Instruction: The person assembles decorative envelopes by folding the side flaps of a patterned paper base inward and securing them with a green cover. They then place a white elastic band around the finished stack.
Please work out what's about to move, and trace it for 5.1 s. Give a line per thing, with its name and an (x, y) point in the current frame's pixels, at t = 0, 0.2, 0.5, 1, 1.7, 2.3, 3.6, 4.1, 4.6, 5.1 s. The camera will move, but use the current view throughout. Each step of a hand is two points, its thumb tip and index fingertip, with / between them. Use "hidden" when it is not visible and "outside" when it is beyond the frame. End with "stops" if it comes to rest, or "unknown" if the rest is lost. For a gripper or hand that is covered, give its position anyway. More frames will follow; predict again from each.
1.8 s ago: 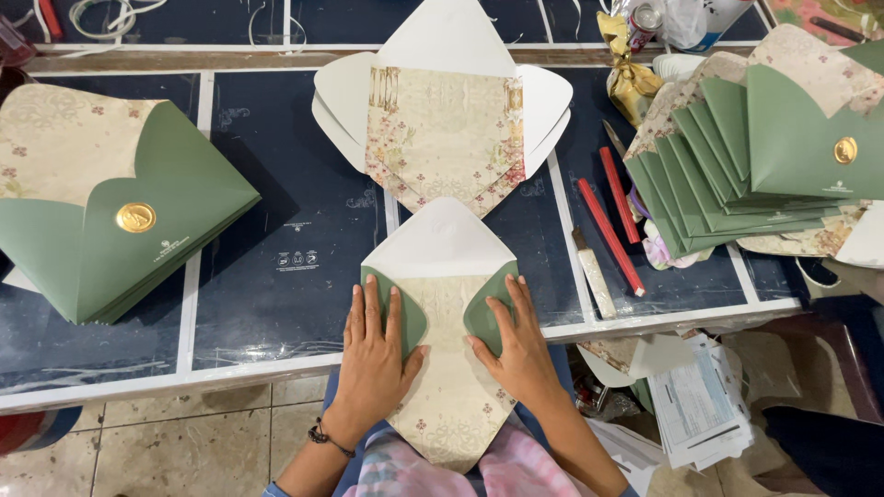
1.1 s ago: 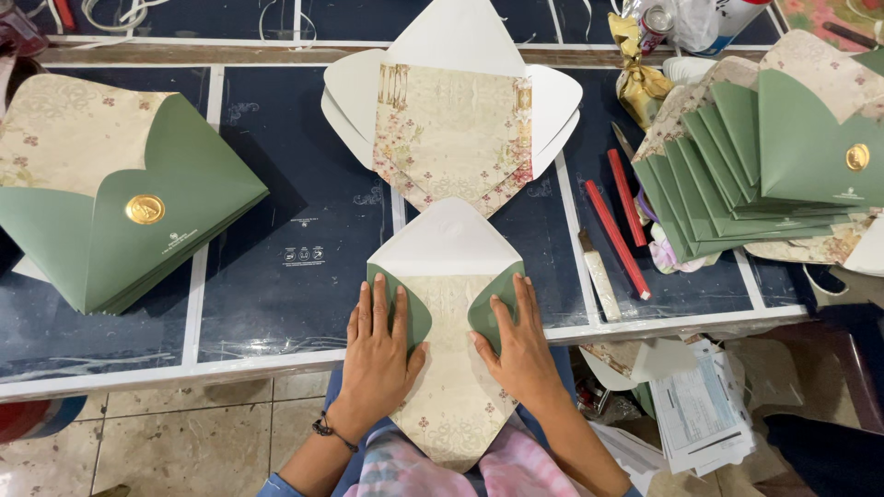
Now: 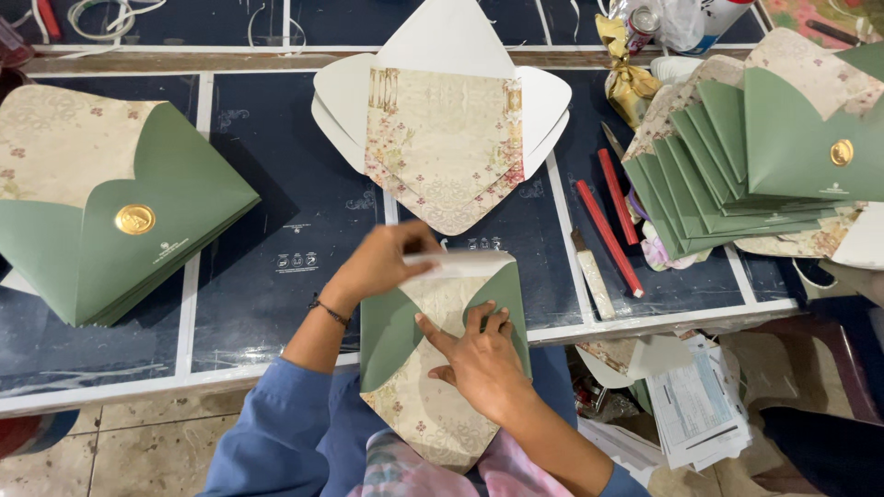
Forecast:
green envelope with floral lining: (443, 352) (443, 353) (443, 357) (445, 357) (527, 251) (810, 110) (777, 69) stops
green envelope with floral lining: (443, 119) (443, 119) (443, 119) (443, 119) (443, 119) (446, 127) (451, 336) (450, 338) (449, 341) (446, 331)
left hand: (433, 268)/(434, 251) (465, 335)/(480, 284) (459, 331)/(474, 292) (421, 319)/(388, 270) (371, 300)/(356, 259) (455, 231)/(442, 176) (385, 286)/(365, 273) (378, 291)/(367, 276) (360, 310)/(365, 283) (382, 339)/(356, 295)
right hand: (430, 370)/(421, 313) (436, 380)/(435, 326) (478, 334)/(469, 313) (472, 306)/(494, 265) (613, 258)/(625, 244) (819, 167)/(823, 182) (520, 286)/(528, 267) (519, 287)/(528, 270) (528, 295)/(533, 274) (515, 334)/(527, 295)

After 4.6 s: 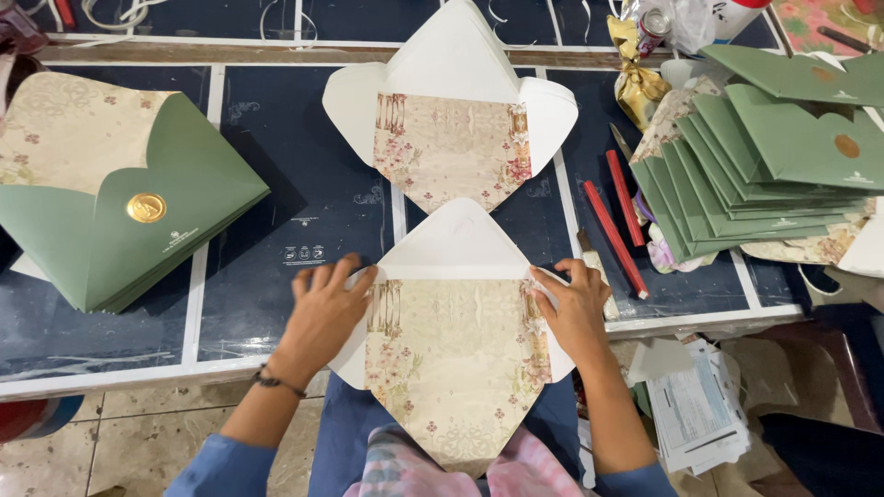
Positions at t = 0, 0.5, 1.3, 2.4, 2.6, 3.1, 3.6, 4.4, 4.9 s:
green envelope with floral lining: (454, 335) (452, 325) (451, 328) (455, 345) (454, 345) (456, 341) (452, 345) (824, 104) (830, 107)
left hand: (366, 303)/(372, 276) (389, 331)/(364, 287) (424, 338)/(407, 288) (466, 336)/(485, 280) (463, 324)/(481, 286) (436, 314)/(411, 262) (397, 296)/(376, 253) (464, 238)/(460, 205) (441, 215)/(447, 210)
right hand: (533, 293)/(538, 272) (520, 330)/(533, 292) (480, 331)/(501, 290) (432, 369)/(450, 325) (462, 368)/(453, 336) (470, 307)/(496, 261) (488, 311)/(501, 270) (861, 141)/(865, 162) (611, 274)/(603, 274)

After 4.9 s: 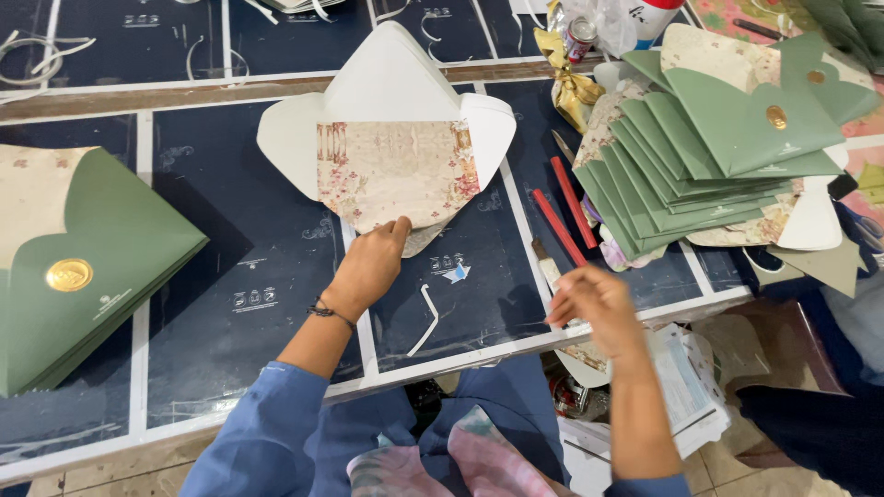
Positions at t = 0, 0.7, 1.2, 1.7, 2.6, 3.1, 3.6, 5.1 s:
bunch of unfolded floral envelope blanks: (395, 155) (393, 174) (401, 195) (396, 185) (412, 181) (408, 285) (405, 303) (402, 306)
left hand: (396, 240)/(402, 234) (421, 264)/(421, 257) (372, 253)/(350, 232) (323, 214)/(258, 167) (306, 192)/(289, 172) (312, 270)/(294, 242) (431, 279)/(409, 216) (435, 276)/(405, 223)
right hand: (566, 281)/(559, 281) (522, 272)/(517, 272) (513, 209)/(534, 184) (492, 206)/(507, 163) (525, 212)/(545, 190) (520, 310)/(529, 273) (500, 354)/(516, 305) (606, 262)/(602, 248)

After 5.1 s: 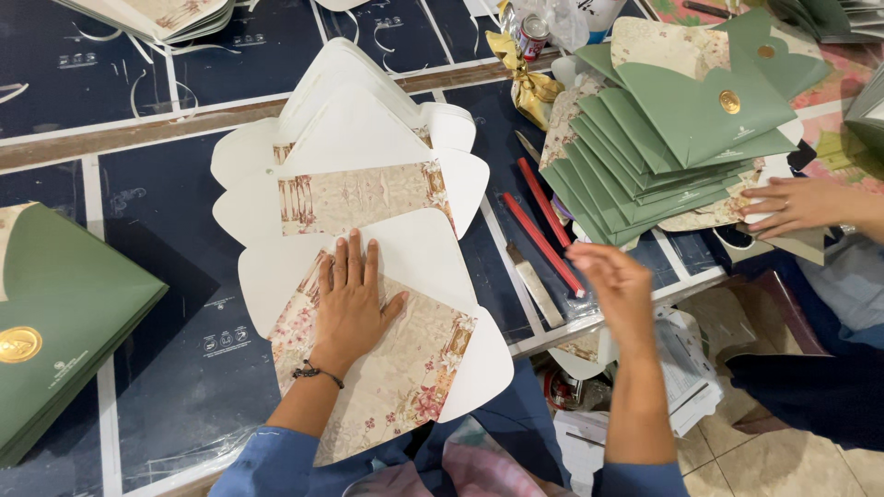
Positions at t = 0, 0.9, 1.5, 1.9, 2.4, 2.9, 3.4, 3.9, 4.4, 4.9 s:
bunch of unfolded floral envelope blanks: (376, 331) (372, 331) (376, 331) (418, 394) stops
stack of folded green envelopes: (656, 145) (652, 142) (652, 147) (606, 123) (311, 241) (325, 285) (315, 284) (317, 263) (415, 268) (377, 296)
gold foil pouch: (532, 91) (532, 91) (532, 91) (532, 91) (532, 91) (533, 86) (805, 48) (749, 55) hidden hidden
left hand: (409, 294)/(373, 243) (407, 289)/(373, 238) (406, 290)/(371, 238) (350, 246)/(349, 208) (265, 292)/(242, 317) (286, 310)/(267, 307) (283, 307)/(254, 309) (281, 300)/(215, 346) (266, 332)/(220, 339) (257, 425)/(166, 312)
right hand: (577, 262)/(571, 248) (687, 139)/(709, 175) (683, 163)/(689, 176) (631, 153)/(647, 138) (443, 198)/(438, 182) (536, 120)/(544, 84) (783, 63)/(823, 45) (519, 195)/(520, 153) (483, 312)/(484, 267) (452, 359)/(451, 309)

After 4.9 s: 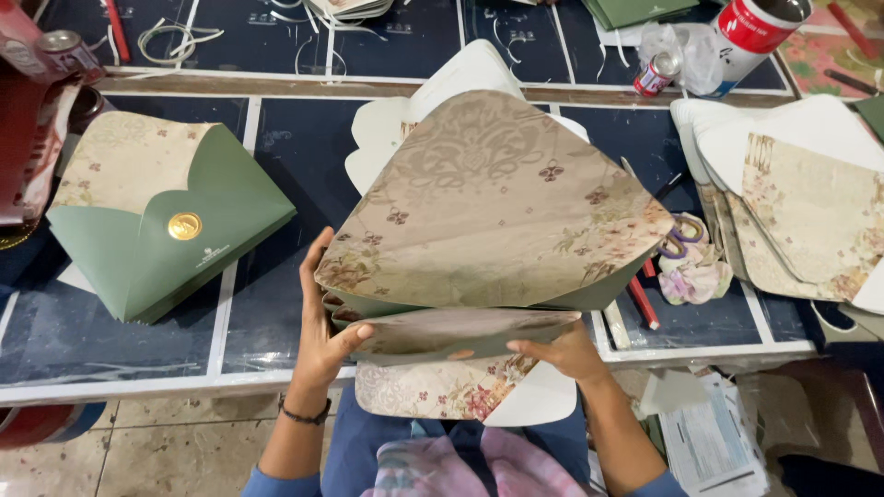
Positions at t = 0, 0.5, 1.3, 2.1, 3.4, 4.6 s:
bunch of unfolded floral envelope blanks: (463, 387) (463, 387) (463, 387) (463, 387) (463, 387) (478, 297)
stack of folded green envelopes: (470, 269) (469, 281) (465, 294) (473, 300) (417, 268) (123, 204)
left hand: (374, 335)/(317, 226) (403, 335)/(360, 277) (399, 320)/(376, 290) (411, 333)/(369, 275) (357, 324)/(363, 282) (27, 196)/outside
right hand: (514, 350)/(526, 303) (630, 370)/(636, 263) (546, 282)/(542, 275) (519, 342)/(527, 314) (469, 311)/(426, 267) (561, 283)/(565, 281)

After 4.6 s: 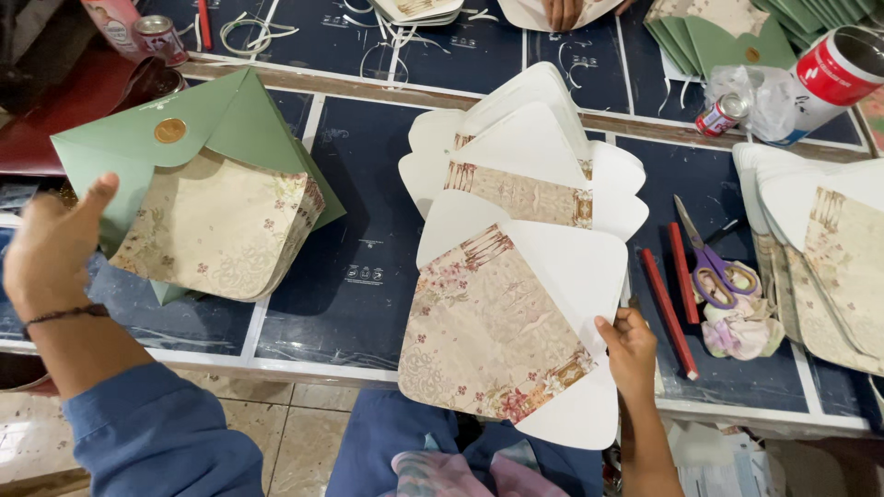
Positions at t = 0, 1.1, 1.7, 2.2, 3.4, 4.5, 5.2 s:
bunch of unfolded floral envelope blanks: (511, 320) (510, 323) (505, 321) (506, 320) (529, 326) stops
stack of folded green envelopes: (193, 186) (228, 181) stops
white elastic band: (247, 34) (256, 36) (292, 51) (321, 63) (657, 237) (600, 398) (599, 400)
left hand: (114, 170)/(73, 213) (296, 69)/(267, 53) (321, 35)/(319, 17) (330, 93)/(315, 79) (668, 228)/(660, 212) (616, 410)/(618, 394) (592, 411)/(589, 399)
right hand: (599, 319)/(603, 317) (610, 343)/(612, 345) (599, 328)/(602, 327) (602, 326)/(603, 322) (625, 278)/(613, 266) (664, 376)/(601, 322) (678, 383)/(623, 325)

